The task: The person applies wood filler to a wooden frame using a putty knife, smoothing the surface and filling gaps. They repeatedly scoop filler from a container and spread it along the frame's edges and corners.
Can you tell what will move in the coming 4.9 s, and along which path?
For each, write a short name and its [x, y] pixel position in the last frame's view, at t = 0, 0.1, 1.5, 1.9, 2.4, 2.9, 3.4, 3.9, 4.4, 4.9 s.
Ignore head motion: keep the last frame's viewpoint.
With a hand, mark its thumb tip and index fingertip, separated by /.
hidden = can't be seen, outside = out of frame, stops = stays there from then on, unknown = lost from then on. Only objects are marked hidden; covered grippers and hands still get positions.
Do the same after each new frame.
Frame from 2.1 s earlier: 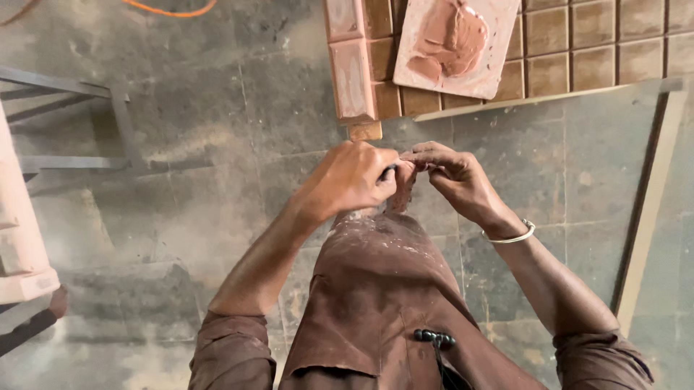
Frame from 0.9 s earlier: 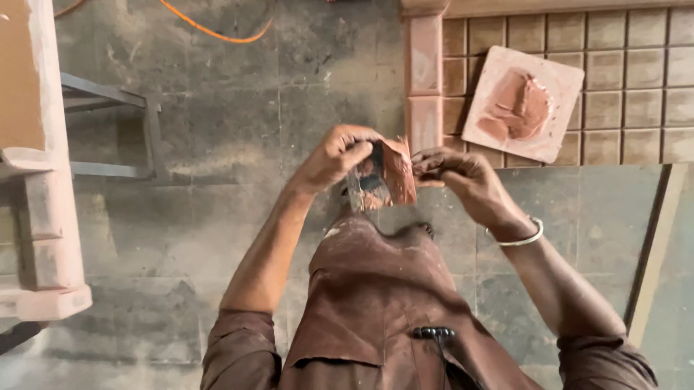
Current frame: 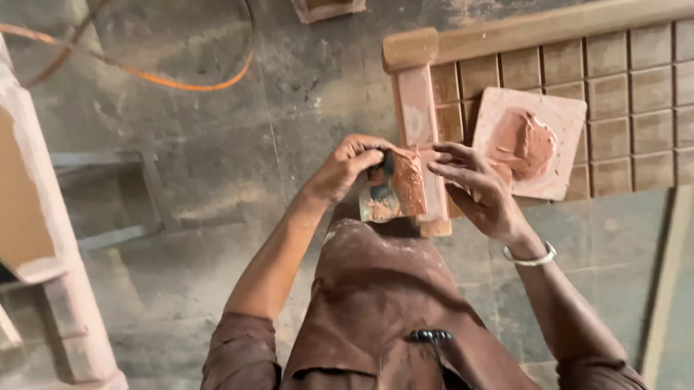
flat metal putty blade coated with pink filler: [393, 186] [385, 167] [365, 118] [359, 117] [341, 81] [328, 68] [371, 58] [457, 70] [573, 95] [550, 107]
left hand: [384, 155]/[400, 159] [375, 142]/[389, 145] [340, 94]/[353, 91] [333, 95]/[343, 93] [310, 62]/[323, 53] [301, 48]/[312, 40] [343, 33]/[355, 28] [464, 34]/[474, 46] [608, 71]/[594, 86] [589, 87]/[580, 96]
right hand: [443, 187]/[425, 160] [437, 172]/[409, 147] [375, 55]/[369, 37] [390, 57]/[376, 35] [397, 88]/[377, 75] [405, 86]/[382, 80] [440, 99]/[415, 77] [525, 88]/[547, 28] [580, 143]/[633, 106] [494, 155]/[508, 146]

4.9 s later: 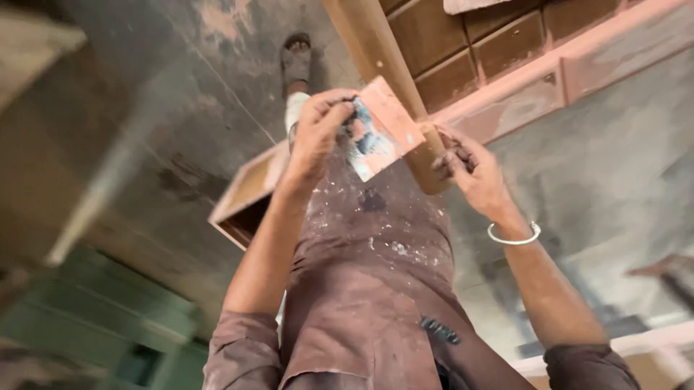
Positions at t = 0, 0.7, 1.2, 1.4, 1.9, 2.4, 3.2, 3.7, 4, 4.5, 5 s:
flat metal putty blade coated with pink filler: [378, 129] [372, 100] [368, 99] [369, 99] [372, 104] [368, 108] [370, 116] [386, 121] [378, 137] [374, 95] [409, 104]
left hand: [350, 97]/[361, 91] [355, 69]/[370, 81] [350, 67]/[363, 80] [351, 66]/[367, 77] [354, 70]/[371, 81] [354, 73]/[369, 82] [356, 83]/[369, 93] [372, 89]/[384, 93] [376, 110]/[396, 114] [367, 73]/[390, 70] [398, 72]/[419, 72]
right hand: [445, 148]/[436, 120] [446, 125]/[462, 92] [466, 105]/[479, 88] [451, 120]/[459, 106] [422, 150]/[445, 118] [432, 162]/[456, 118] [472, 73]/[505, 53] [442, 122]/[486, 79] [429, 159]/[421, 115] [422, 158]/[435, 102] [480, 60]/[482, 81]

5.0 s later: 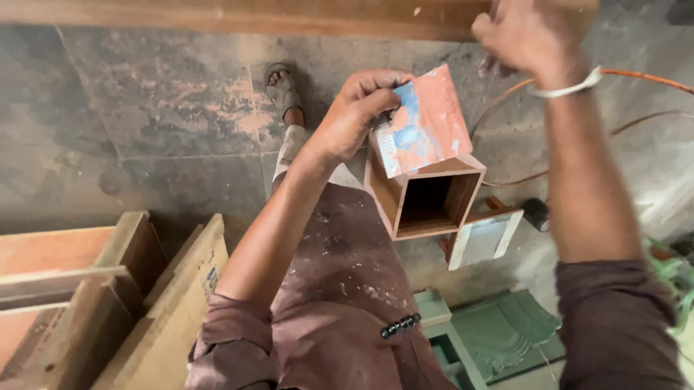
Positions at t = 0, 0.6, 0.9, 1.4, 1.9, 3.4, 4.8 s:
flat metal putty blade coated with pink filler: [422, 122] [423, 136] [407, 126] [404, 125] [405, 127] [387, 141] [386, 110]
left hand: [397, 98]/[417, 86] [408, 109]/[425, 100] [388, 99]/[408, 92] [384, 101]/[404, 92] [389, 102]/[406, 94] [376, 116]/[398, 104] [363, 82]/[377, 84]
right hand: [480, 15]/[492, 33] [474, 140]/[485, 84] [491, 142]/[482, 127] [495, 114]/[492, 54] [516, 24]/[509, 36] [430, 173]/[421, 122] [460, 77]/[501, 25]

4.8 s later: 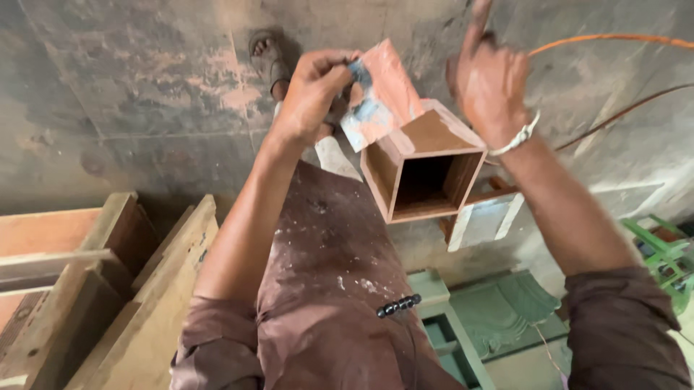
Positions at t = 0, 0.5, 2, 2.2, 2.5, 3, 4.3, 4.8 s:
flat metal putty blade coated with pink filler: [377, 96] [379, 103] [388, 127] [384, 133] [375, 155] [329, 150] [369, 108] [369, 107]
left hand: [350, 70]/[365, 71] [354, 78]/[369, 81] [373, 102]/[392, 98] [375, 107]/[397, 101] [370, 126]/[383, 116] [300, 129]/[317, 117] [343, 79]/[358, 74] [350, 74]/[363, 76]
right hand: [453, 56]/outside [458, 44]/outside [438, 138]/[440, 82] [442, 153]/[429, 110] [427, 144]/[392, 104] [415, 173]/[380, 165] [455, 104]/[485, 49] [441, 139]/[467, 79]

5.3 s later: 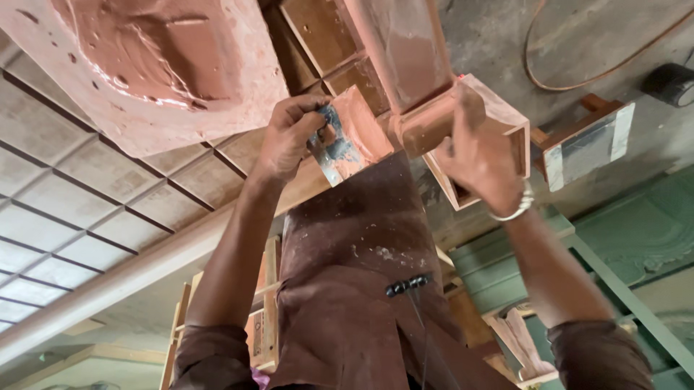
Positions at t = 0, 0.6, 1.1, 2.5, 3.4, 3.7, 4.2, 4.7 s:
flat metal putty blade coated with pink filler: [349, 136] [349, 135] [349, 131] [376, 160] [349, 153] [349, 157] [367, 152] [369, 148]
left hand: [321, 119]/[334, 111] [321, 118]/[335, 115] [323, 114]/[332, 107] [358, 134]/[376, 125] [323, 136]/[331, 120] [332, 140]/[345, 122] [356, 135]/[370, 125] [362, 130]/[373, 119]
right hand: [447, 139]/[464, 76] [417, 176]/[421, 125] [423, 164]/[426, 106] [499, 120]/[499, 61] [428, 147]/[425, 89] [394, 138]/[401, 84] [389, 160]/[410, 104] [379, 173]/[404, 123]

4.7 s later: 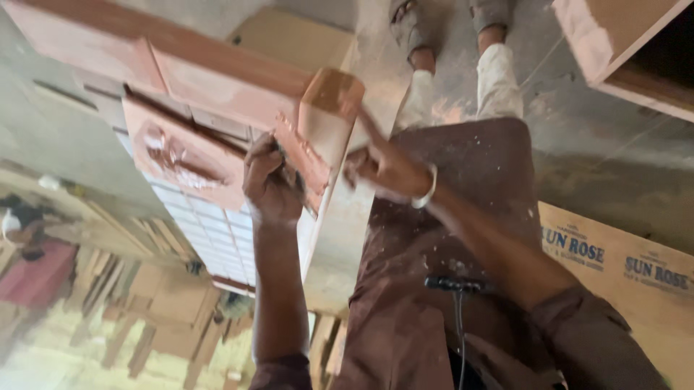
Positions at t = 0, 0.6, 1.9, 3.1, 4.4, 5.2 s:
flat metal putty blade coated with pink filler: [301, 165] [291, 173] [310, 177] [307, 170] [318, 169] [313, 180]
left hand: [274, 161]/[287, 138] [268, 166]/[281, 151] [282, 172]/[286, 154] [277, 164]/[280, 145] [287, 160]/[293, 141] [286, 171]/[286, 155]
right hand: [355, 166]/[355, 93] [357, 195]/[356, 123] [331, 87]/[306, 67] [343, 106]/[309, 106] [339, 85]/[309, 71] [344, 74]/[305, 68]

